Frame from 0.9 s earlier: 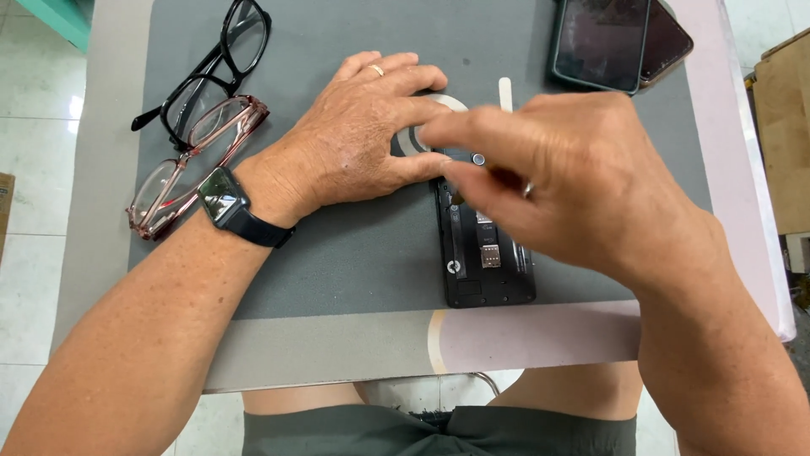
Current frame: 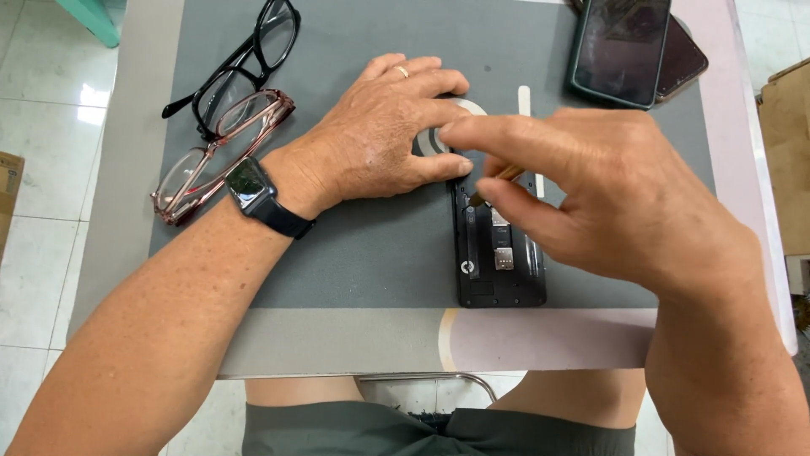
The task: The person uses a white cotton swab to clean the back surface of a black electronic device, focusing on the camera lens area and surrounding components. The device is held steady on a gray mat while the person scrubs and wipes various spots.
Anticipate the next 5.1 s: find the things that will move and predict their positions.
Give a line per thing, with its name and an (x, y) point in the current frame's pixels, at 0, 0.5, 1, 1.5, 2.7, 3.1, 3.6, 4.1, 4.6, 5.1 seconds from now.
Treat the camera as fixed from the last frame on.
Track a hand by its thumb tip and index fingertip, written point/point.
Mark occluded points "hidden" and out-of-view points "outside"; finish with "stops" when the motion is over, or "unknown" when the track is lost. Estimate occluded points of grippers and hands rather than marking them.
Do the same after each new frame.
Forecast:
small gold-handled screwdriver: (499, 181) (531, 174) (602, 151) (597, 153) (591, 123) hidden hidden hidden (587, 155) (566, 133)
left hand: (463, 168)/(468, 137) (457, 164)/(477, 126) (461, 167)/(458, 140) (461, 169)/(459, 139) (544, 112)/(539, 47) (629, 116)/(652, 98) (626, 127)/(661, 99) (619, 150)/(678, 121) (563, 158)/(652, 111) (560, 145)/(639, 78)
right hand: (489, 173)/(460, 137) (489, 163)/(458, 133) (595, 117)/(585, 87) (584, 125)/(570, 100) (540, 143)/(562, 49) (543, 166)/(570, 181) (568, 175)/(592, 183) (558, 195)/(575, 189) (571, 161)/(571, 162) (554, 138)/(572, 149)

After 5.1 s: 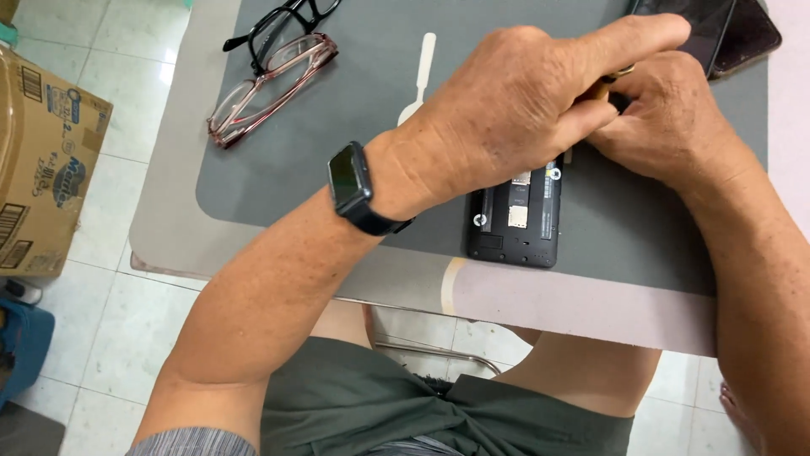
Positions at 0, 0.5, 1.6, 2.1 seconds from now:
small gold-handled screwdriver: (597, 87) hidden (591, 105) (595, 163)
left hand: (591, 102)/(679, 28) (602, 120)/(669, 31) (574, 114)/(663, 54) (591, 182)/(680, 119)
right hand: (594, 107)/(612, 120) (572, 108)/(581, 114) (559, 109)/(555, 116) (569, 111)/(557, 102)

